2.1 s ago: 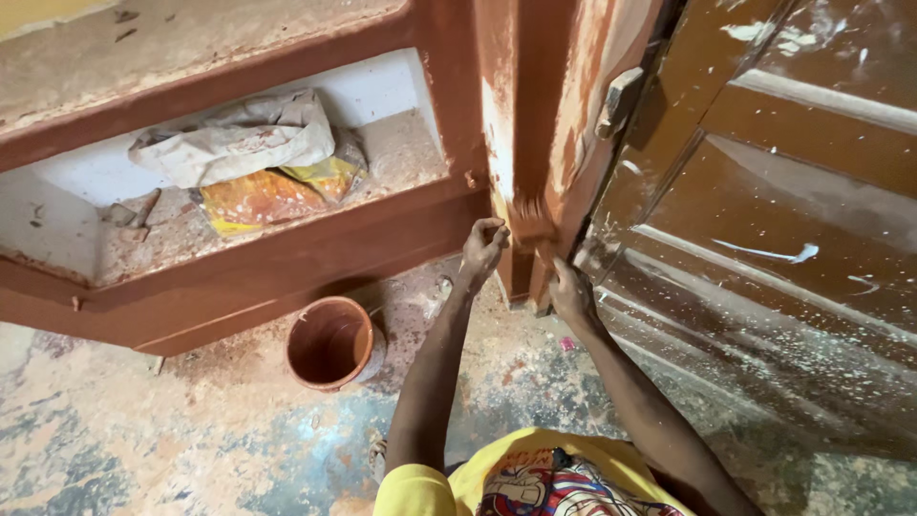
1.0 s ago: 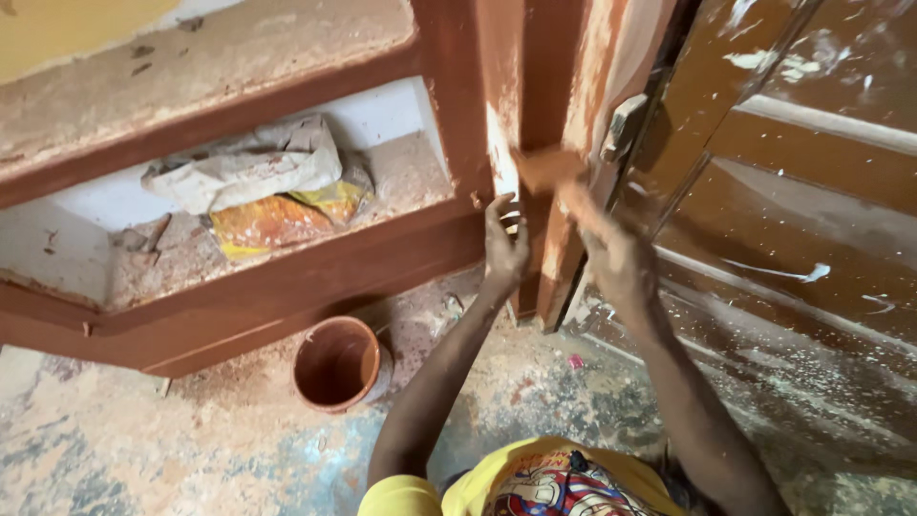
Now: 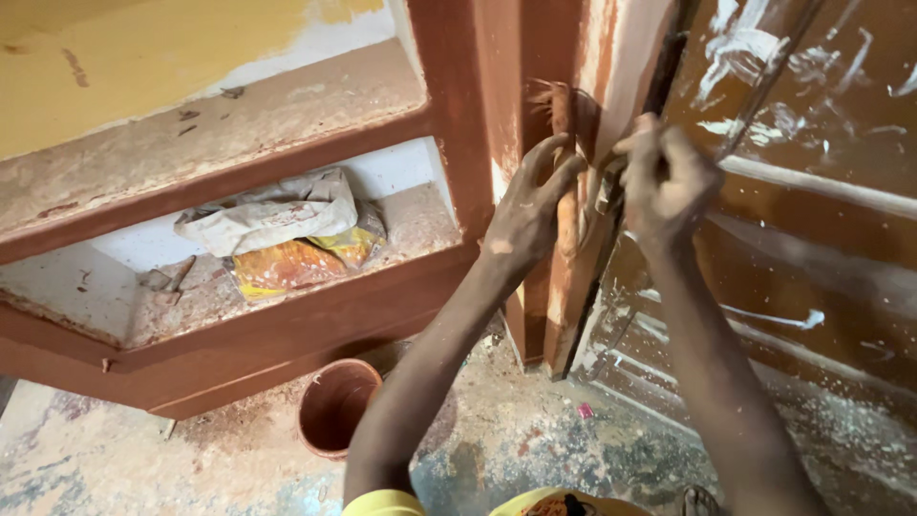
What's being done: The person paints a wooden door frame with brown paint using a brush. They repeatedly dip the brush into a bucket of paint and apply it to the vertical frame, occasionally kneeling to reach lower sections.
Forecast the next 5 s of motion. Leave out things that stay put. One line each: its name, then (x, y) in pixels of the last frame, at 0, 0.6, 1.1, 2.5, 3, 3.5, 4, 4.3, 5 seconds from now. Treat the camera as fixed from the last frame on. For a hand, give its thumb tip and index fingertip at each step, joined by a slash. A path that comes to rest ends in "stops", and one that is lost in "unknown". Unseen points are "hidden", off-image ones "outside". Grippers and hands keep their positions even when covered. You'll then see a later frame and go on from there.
wide paint brush: (565, 155) (545, 219) (539, 78) outside (572, 2) (565, 159) outside (566, 154) (550, 194)
left hand: (552, 197)/(583, 157) (538, 236)/(559, 221) (493, 139)/(543, 119) outside (551, 28)/outside (542, 175)/(584, 172) (543, 57)/outside (567, 140)/(593, 132) (549, 182)/(572, 174)
right hand: (645, 126)/(637, 138) (623, 98)/(664, 62) (621, 90)/(660, 54) (620, 88)/(654, 55) (643, 77)/(652, 37) (639, 64)/(648, 28) (633, 76)/(642, 41) (639, 65)/(647, 35) (639, 65)/(646, 32)

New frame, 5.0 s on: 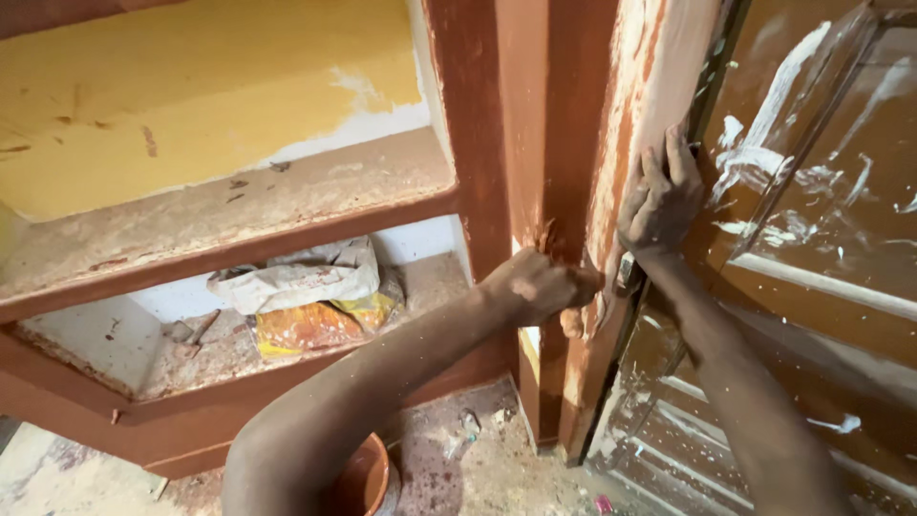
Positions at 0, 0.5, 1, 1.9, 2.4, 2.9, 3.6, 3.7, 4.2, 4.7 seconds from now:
wide paint brush: (565, 284) (573, 215) (562, 136) (540, 330) (551, 291) (560, 360) (558, 381) (554, 359) (549, 373) (567, 305)
left hand: (563, 272)/(585, 266) (553, 245)/(587, 241) (536, 207)/(600, 171) (545, 348)/(525, 341) (570, 332)/(555, 325) (589, 373)/(571, 367) (569, 387)/(568, 384) (564, 362)/(562, 355) (538, 384)/(560, 388) (574, 351)/(578, 336)
right hand: (645, 175)/(649, 149) (638, 182)/(644, 153) (639, 182)/(644, 157) (640, 192)/(642, 161) (637, 188)/(642, 162) (634, 185)/(644, 164) (591, 340)/(633, 296) (593, 356)/(623, 309) (593, 366)/(620, 317) (605, 366)/(619, 319)

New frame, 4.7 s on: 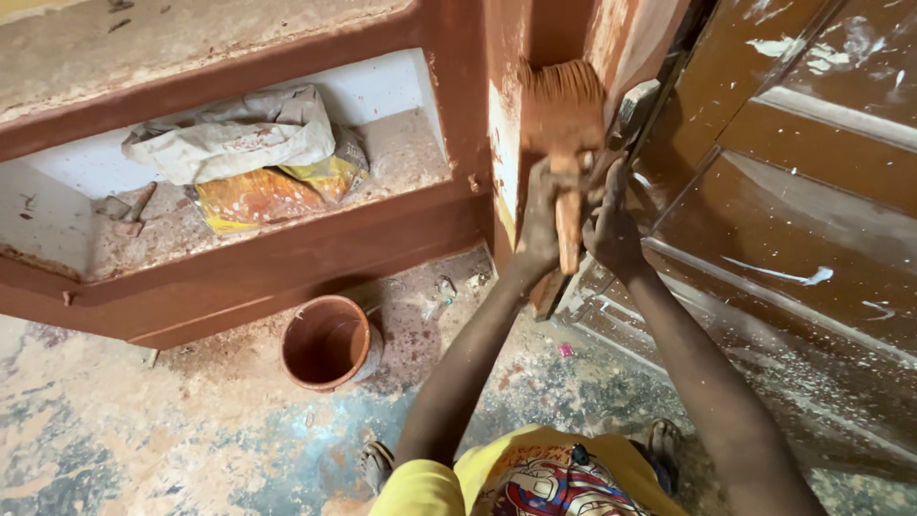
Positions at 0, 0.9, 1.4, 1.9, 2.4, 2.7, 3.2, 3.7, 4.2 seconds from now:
wide paint brush: (563, 143) (542, 184) (533, 257) (577, 149) (542, 260) (573, 149) (510, 293) (391, 345) (362, 353)
left hand: (567, 196)/(572, 180) (563, 233)/(554, 212) (535, 288)/(540, 268) (505, 260)/(506, 252) (487, 265)/(486, 258) (490, 264)/(489, 257) (447, 334)/(448, 331) (377, 378)/(376, 376) (339, 352)/(337, 344)
right hand: (593, 216)/(617, 162) (583, 212)/(611, 163) (544, 266)/(530, 277) (579, 212)/(600, 171) (534, 273)/(545, 256) (579, 199)/(591, 171) (513, 313)/(518, 297) (412, 358)/(409, 344) (366, 345)/(368, 345)

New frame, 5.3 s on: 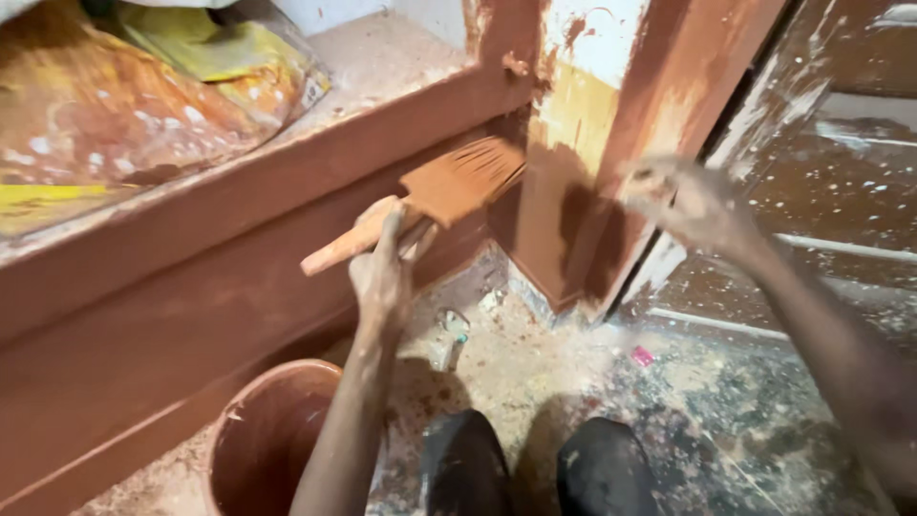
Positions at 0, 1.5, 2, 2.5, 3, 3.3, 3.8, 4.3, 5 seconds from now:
wide paint brush: (426, 204) (564, 143) (566, 100) (555, 210) (658, 178) (681, 151) (768, 34) (658, 182) (697, 131)
left hand: (398, 213)/(394, 197) (561, 166)/(548, 157) (558, 125)/(547, 115) (560, 230)/(559, 221) (605, 282)/(604, 232) (600, 221)/(594, 173) (592, 201)/(590, 157) (583, 236)/(580, 202) (572, 253)/(567, 222)
right hand: (626, 202)/(624, 168) (664, 162)/(689, 67) (668, 151)/(687, 58) (650, 168)/(681, 134) (654, 238)/(683, 198) (677, 198)/(693, 161) (773, 93)/(800, 35) (686, 232)/(671, 198) (715, 195)/(720, 167)

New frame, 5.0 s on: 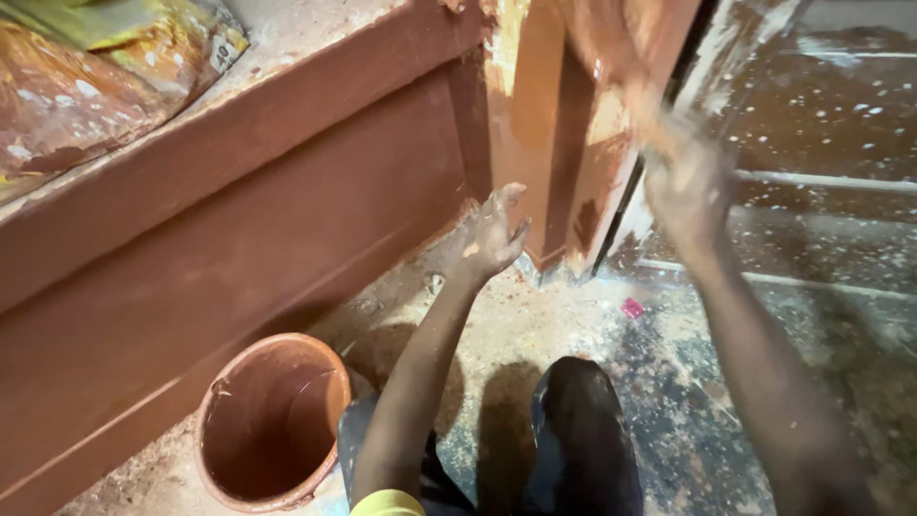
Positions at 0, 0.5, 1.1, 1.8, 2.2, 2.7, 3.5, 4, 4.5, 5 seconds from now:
wide paint brush: (625, 75) (585, 268) (625, 105) (505, 171) (521, 83) (483, 15) outside outside (506, 100) (504, 110)
left hand: (524, 223)/(516, 191) (551, 196)/(519, 151) (537, 195)/(519, 162) (523, 231)/(513, 205) (509, 123)/(495, 81) (468, 75)/(463, 30) (464, 30)/outside (464, 27)/outside (493, 110)/(473, 108) (489, 115)/(470, 132)
right hand: (653, 144)/(653, 113) (617, 301)/(607, 280) (670, 160)/(649, 148) (521, 268)/(539, 227) (532, 172)/(554, 136) (534, 188)/(547, 160) (592, 109)/(614, 55) (666, 23)/outside outside outside

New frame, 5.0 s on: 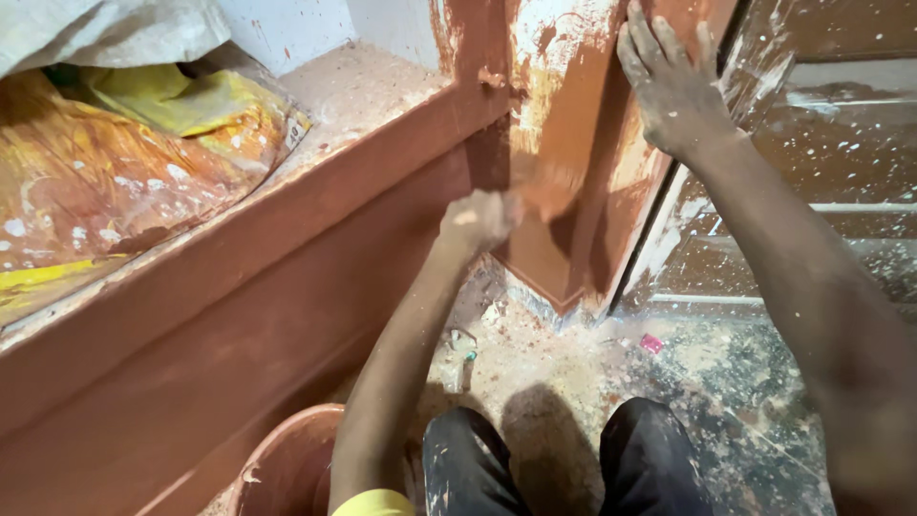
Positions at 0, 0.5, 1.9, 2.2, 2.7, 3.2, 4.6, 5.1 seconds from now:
wide paint brush: (533, 195) (534, 107) (539, 138) (526, 220) (521, 231) (417, 398) outside (292, 505)
left hand: (523, 201)/(503, 215) (516, 153)/(495, 147) (517, 178)/(515, 167) (515, 235)/(513, 236) (510, 248)/(503, 256) (418, 450)/(423, 439) outside outside
right hand: (660, 95)/(621, 24) (630, 118)/(615, 29) (636, 155)/(615, 69) (636, 163)/(614, 71) (625, 175)/(620, 88) (446, 367)/(443, 339) (440, 428)/(427, 414) (509, 411)/(492, 388)

